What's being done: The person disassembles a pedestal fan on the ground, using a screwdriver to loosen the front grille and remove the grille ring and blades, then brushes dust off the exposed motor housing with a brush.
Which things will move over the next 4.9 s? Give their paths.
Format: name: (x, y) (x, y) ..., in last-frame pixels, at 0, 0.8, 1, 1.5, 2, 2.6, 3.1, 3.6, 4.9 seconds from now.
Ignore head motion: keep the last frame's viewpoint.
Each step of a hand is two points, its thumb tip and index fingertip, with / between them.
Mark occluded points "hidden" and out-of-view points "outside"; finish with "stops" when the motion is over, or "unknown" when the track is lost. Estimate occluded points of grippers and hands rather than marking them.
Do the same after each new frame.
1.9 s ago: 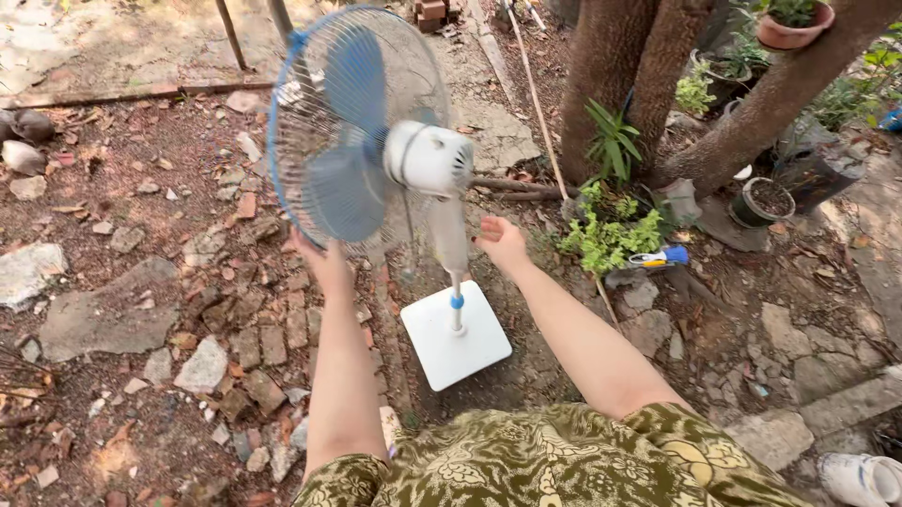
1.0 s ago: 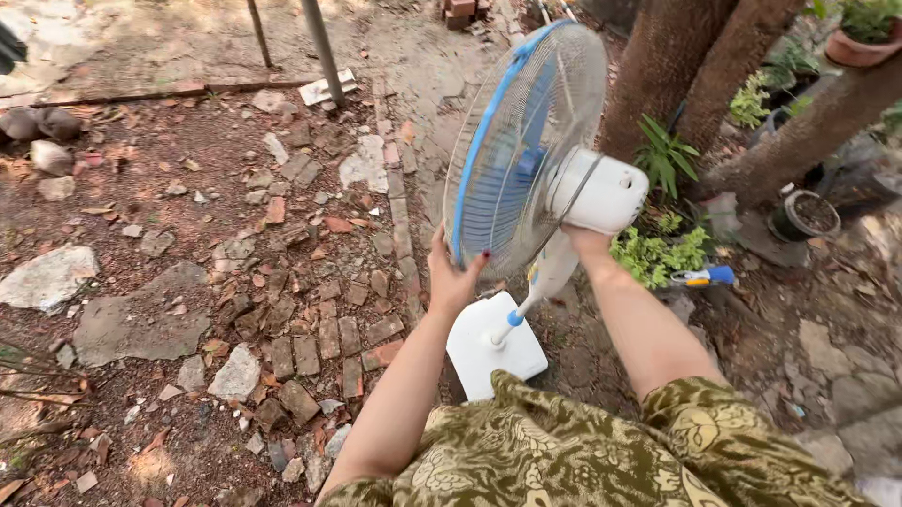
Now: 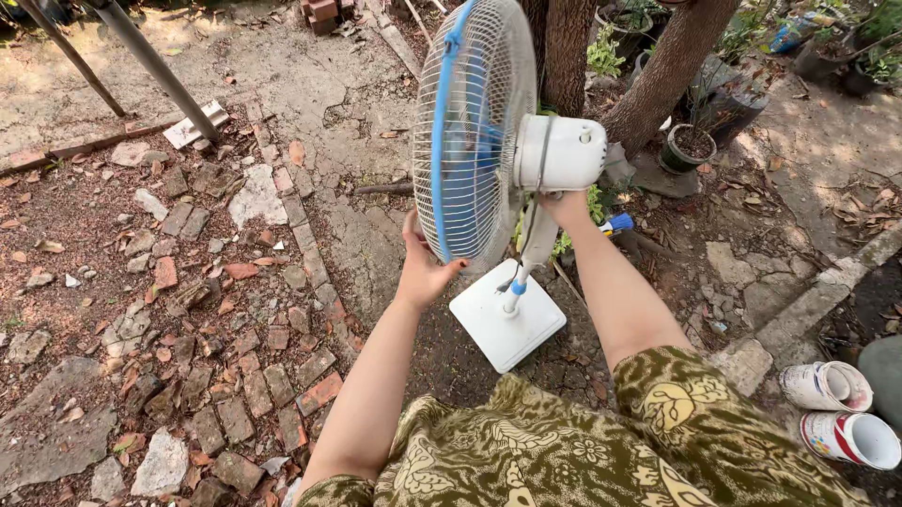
white and blue pedestal fan: (507, 155) (463, 161) (426, 136) (431, 159) (413, 181) (372, 216) (325, 208) (342, 176) (318, 157)
left hand: (467, 264)/(412, 212) (439, 271)/(457, 247) (389, 134)/(399, 107) (433, 65)/(451, 31) (432, 85)/(457, 69) (361, 101)/(385, 94) (349, 103)/(369, 104) (369, 91)/(395, 75) (321, 132)/(321, 123)
right hand: (527, 191)/(538, 157) (449, 192)/(493, 114) (429, 186)/(468, 117) (460, 190)/(483, 151) (460, 278)/(485, 255) (438, 346)/(468, 345) (348, 276)/(380, 247) (362, 201)/(390, 180) (332, 226)/(380, 204)

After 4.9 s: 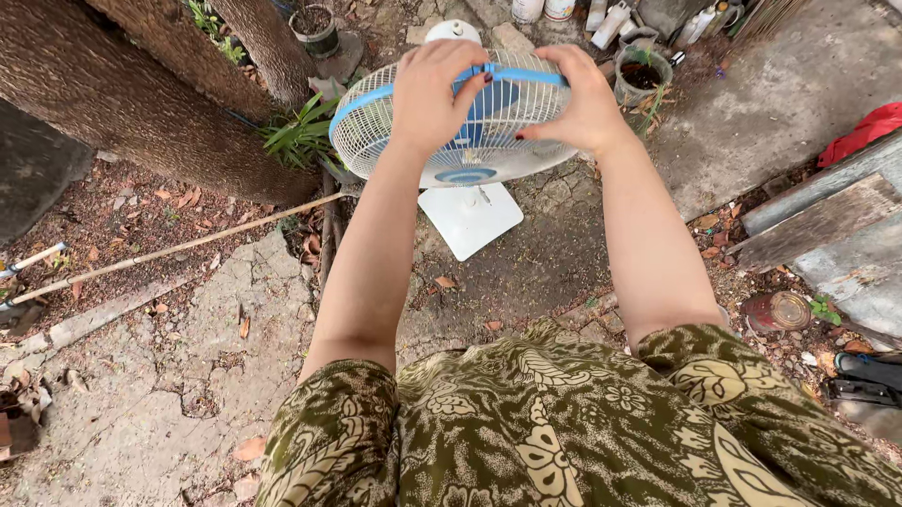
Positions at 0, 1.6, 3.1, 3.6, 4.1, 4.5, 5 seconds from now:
white and blue pedestal fan: (468, 130) (557, 93) (533, 85) (509, 97) (504, 128) (565, 151) (533, 268)
left hand: (482, 78)/(482, 65) (528, 76)/(502, 4) (450, 175)/(464, 172) (452, 196)/(468, 197) (445, 220)/(467, 217) (510, 235)/(526, 239) (642, 141)/(641, 151)
right hand: (524, 135)/(538, 54) (571, 72)/outside (558, 11)/outside unknown

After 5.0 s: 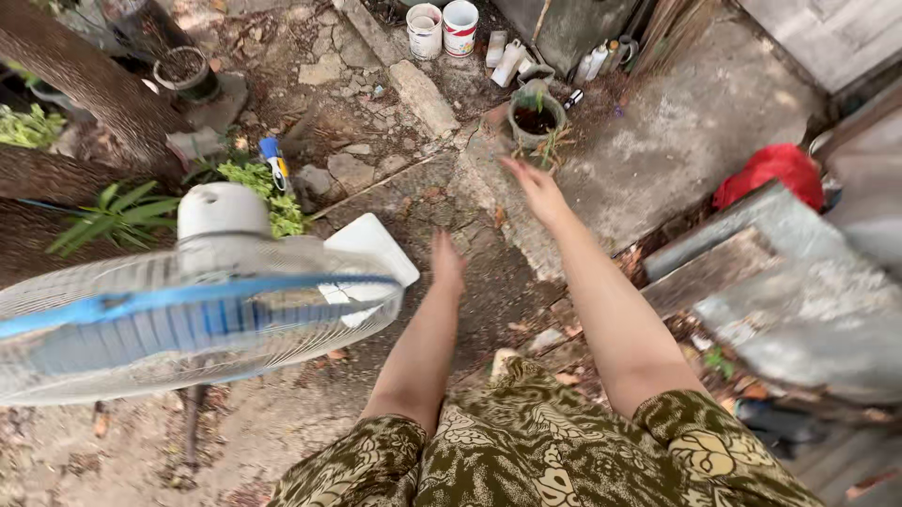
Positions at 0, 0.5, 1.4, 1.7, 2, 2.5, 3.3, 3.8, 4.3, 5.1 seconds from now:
yellow-handled screwdriver: (283, 169) (283, 169) (283, 169) (283, 169) (283, 169) (289, 164) (214, 99) (142, 24) (212, 21) (203, 114)
left hand: (442, 219)/(454, 224) (369, 147)/(364, 151) (265, 139)/(266, 148) (259, 137)/(269, 149) (247, 140)/(256, 146) (267, 150)/(261, 150) (214, 98)/(209, 100) (165, 43)/(157, 41) (233, 38)/(228, 32) (218, 128)/(212, 137)
right hand: (515, 166)/(501, 155) (514, 97)/(491, 101) (303, 98)/(303, 103) (282, 111)/(284, 116) (279, 140)/(283, 143) (281, 162)/(287, 159) (199, 84)/(198, 85) outside outside (190, 109)/(175, 97)

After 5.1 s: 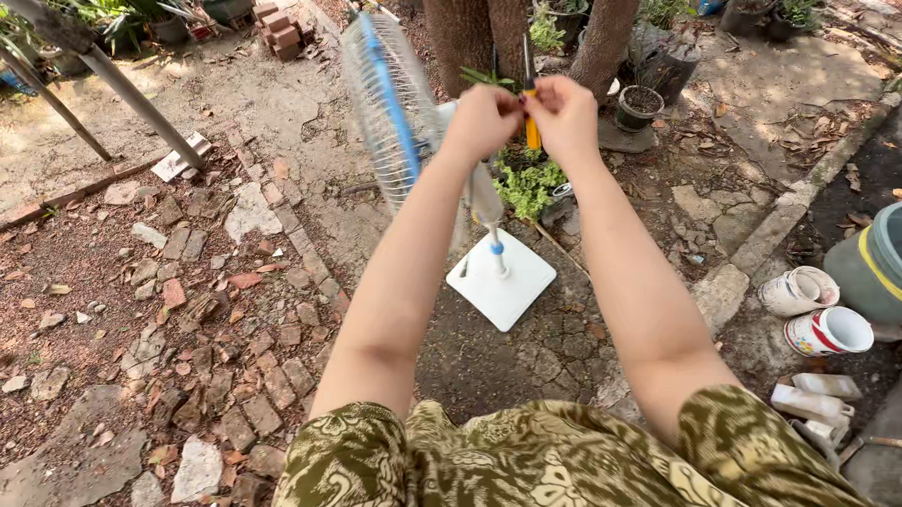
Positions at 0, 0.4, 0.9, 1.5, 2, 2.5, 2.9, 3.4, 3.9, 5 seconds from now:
white and blue pedestal fan: (423, 152) (423, 152) (423, 152) (430, 166) (436, 170) (431, 161) (433, 158) (428, 160) (422, 162) (410, 175)
yellow-handled screwdriver: (531, 106) (400, 7) (360, 14) (393, 44) (403, 49) (404, 47) (412, 48) (399, 47) (384, 53) (366, 80)
left hand: (520, 116)/(515, 116) (408, 31)/outside (355, 23)/(362, 3) (390, 49)/(398, 34) (399, 51)/(408, 40) (400, 58)/(407, 31) (408, 49)/(413, 35) (396, 48)/(399, 35) (380, 59)/(379, 35) (353, 79)/(362, 64)
right hand: (527, 95)/(532, 84) (408, 8)/outside (390, 45)/(394, 35) (412, 105)/(426, 90) (429, 110)/(438, 102) (424, 99)/(430, 90) (427, 98)/(433, 88) (426, 100)/(433, 92) (416, 110)/(422, 98) (395, 146)/(402, 130)

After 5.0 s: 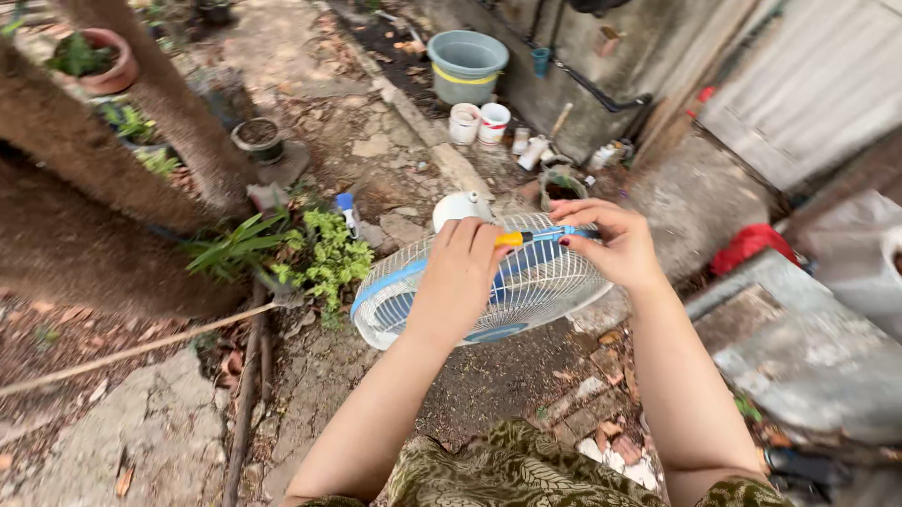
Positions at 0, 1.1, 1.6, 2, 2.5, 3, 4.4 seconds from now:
left hand: (508, 253)/(497, 237) (515, 251)/(506, 231) (522, 245)/(510, 224) (516, 246)/(508, 229) (510, 245)/(503, 227) (507, 237)/(499, 225) (503, 232)/(488, 216)

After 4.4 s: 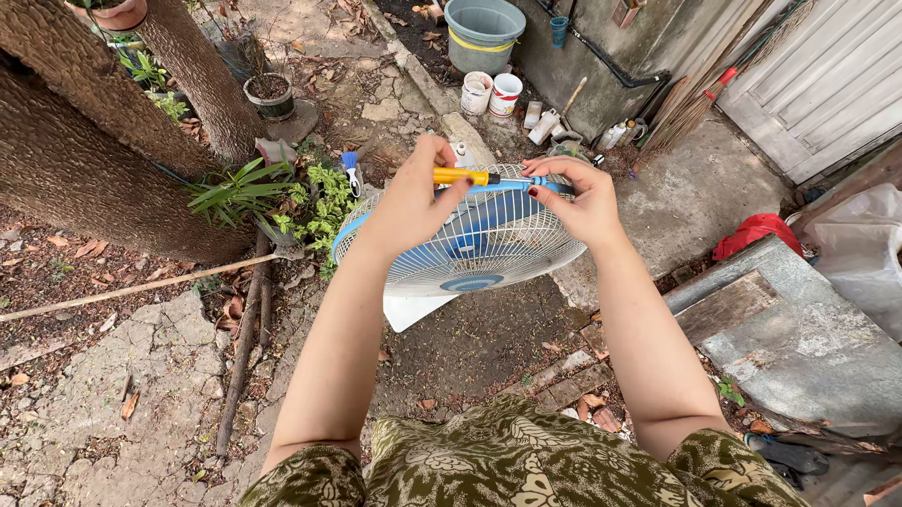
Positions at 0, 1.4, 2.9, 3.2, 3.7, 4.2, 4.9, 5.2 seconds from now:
yellow-handled screwdriver: (482, 177) (473, 180) (464, 180) (467, 179) (470, 179) (465, 172) (480, 164) (487, 158)
left hand: (463, 182)/(451, 165) (460, 191)/(450, 175) (443, 187)/(432, 166) (446, 175)/(438, 170) (459, 198)/(454, 171) (459, 190)/(449, 168) (469, 182)/(459, 165) (471, 180)/(469, 161)
right hand: (531, 193)/(535, 177) (522, 192)/(526, 178) (518, 197)/(519, 181) (516, 193)/(518, 178) (530, 191)/(524, 170) (496, 237)/(533, 186) (476, 244)/(535, 196) (479, 240)/(534, 205)

